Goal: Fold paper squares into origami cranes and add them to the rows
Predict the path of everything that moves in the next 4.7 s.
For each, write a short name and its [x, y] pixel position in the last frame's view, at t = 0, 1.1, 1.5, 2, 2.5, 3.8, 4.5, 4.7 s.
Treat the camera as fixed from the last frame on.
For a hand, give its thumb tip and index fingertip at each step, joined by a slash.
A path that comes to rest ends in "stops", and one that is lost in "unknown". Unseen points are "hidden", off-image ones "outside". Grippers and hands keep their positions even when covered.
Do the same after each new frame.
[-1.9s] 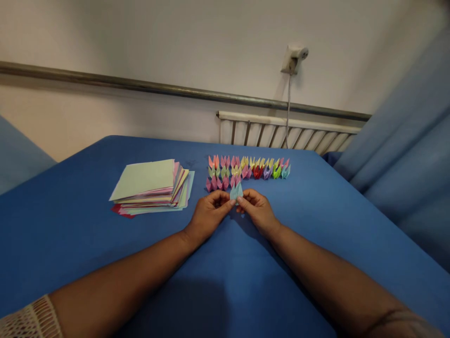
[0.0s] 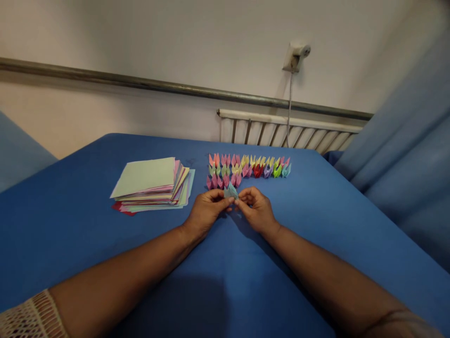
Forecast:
light blue origami crane: [231, 192] [235, 197] [234, 197] [232, 200] [233, 202] [232, 204] [232, 197] [229, 194]
right hand: [235, 201]/[239, 201] [241, 200]/[237, 200] [240, 195]/[242, 198] [238, 199]/[240, 198] [238, 198]/[242, 200] [239, 199]/[238, 199] [238, 196]/[237, 192] [235, 193]/[234, 191]

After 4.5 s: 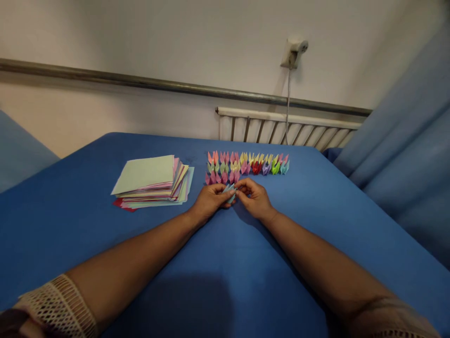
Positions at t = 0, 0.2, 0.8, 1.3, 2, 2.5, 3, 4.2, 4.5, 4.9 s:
left hand: [239, 192]/[235, 195] [236, 190]/[232, 194] [234, 192]/[231, 196] [232, 191]/[233, 190] [229, 188]/[228, 190] [230, 188]/[230, 190] [231, 189]/[229, 192] [231, 190]/[228, 192] [229, 189]/[227, 192] [229, 188]/[229, 189]
right hand: [236, 192]/[235, 188] [233, 190]/[232, 188] [237, 193]/[232, 194] [236, 193]/[232, 193] [234, 194]/[231, 195] stops

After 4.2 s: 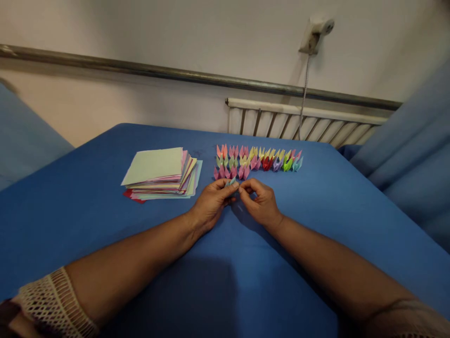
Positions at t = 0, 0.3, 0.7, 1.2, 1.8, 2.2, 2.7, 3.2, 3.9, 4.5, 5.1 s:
light blue origami crane: [233, 185] [232, 188] [233, 188] [238, 183] [236, 181] [238, 182] [242, 184] [241, 190] [242, 199] stops
left hand: [240, 185]/[237, 187] [238, 184]/[235, 187] [238, 183]/[238, 183] [234, 178]/[235, 182] [238, 186]/[232, 184] [239, 189]/[233, 184] [240, 186]/[240, 185] [243, 193]/[242, 182] [239, 196]/[236, 197] [238, 198]/[239, 199] [242, 199]/[241, 198]
right hand: [242, 191]/[240, 193] [242, 190]/[239, 192] [238, 192]/[238, 192] [245, 185]/[244, 187] [240, 188]/[243, 182] [242, 188]/[240, 186] [243, 188]/[243, 187] [243, 191]/[243, 190] [245, 201]/[247, 200] [247, 198]/[247, 197] [246, 199]/[246, 203]

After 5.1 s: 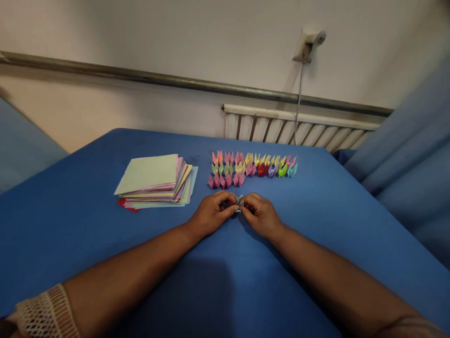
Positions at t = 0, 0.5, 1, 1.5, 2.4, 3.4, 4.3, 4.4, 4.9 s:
left hand: [237, 207]/[237, 206] [235, 202]/[232, 201] [231, 207]/[232, 207] [224, 209]/[228, 210] [234, 203]/[229, 205] [236, 207]/[239, 204] [240, 208]/[239, 207] stops

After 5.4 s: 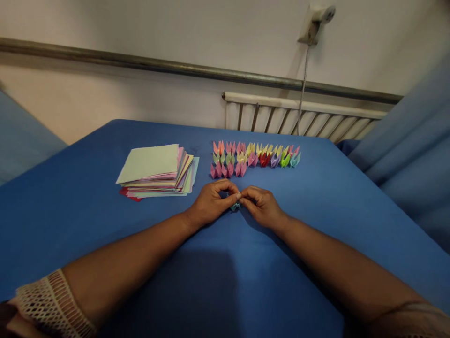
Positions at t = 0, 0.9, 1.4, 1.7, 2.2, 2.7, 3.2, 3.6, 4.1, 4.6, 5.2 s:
left hand: [241, 196]/[238, 198] [236, 191]/[239, 186] [235, 196]/[240, 184] [234, 197]/[240, 183] [235, 201]/[242, 187] [234, 199]/[240, 187] [229, 180]/[232, 174] [235, 188]/[236, 193] [236, 185]/[240, 192] [238, 188]/[236, 196] [237, 188]/[238, 192]
right hand: [242, 200]/[238, 203] [243, 197]/[241, 200] [248, 194]/[250, 191] [238, 203]/[249, 208] [240, 203]/[244, 211] [246, 194]/[251, 197] [244, 197]/[242, 200] [241, 202]/[238, 204] stops

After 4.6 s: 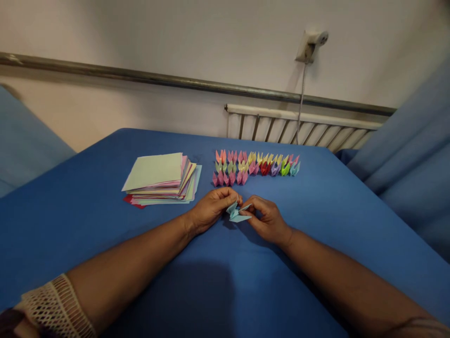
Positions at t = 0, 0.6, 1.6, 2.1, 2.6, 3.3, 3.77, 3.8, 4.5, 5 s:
light blue origami crane: [237, 213] [237, 210] [241, 207] [240, 206] [240, 208] [240, 207] [241, 208] [241, 208] [246, 197] [245, 211]
left hand: [241, 196]/[239, 204] [240, 196]/[241, 200] [238, 205]/[234, 203] [237, 203]/[236, 203] [240, 203]/[239, 203] [240, 202]/[242, 204] [241, 202]/[243, 203] [241, 202]/[243, 203] [235, 199]/[237, 195] [243, 203]/[244, 199]
right hand: [243, 214]/[241, 215] [244, 211]/[242, 212] [246, 209]/[247, 207] [246, 208]/[247, 209] [245, 208]/[246, 210] [244, 206]/[246, 208] [248, 207]/[246, 206] [247, 208]/[246, 206] [255, 200]/[253, 200] [252, 207]/[252, 207]

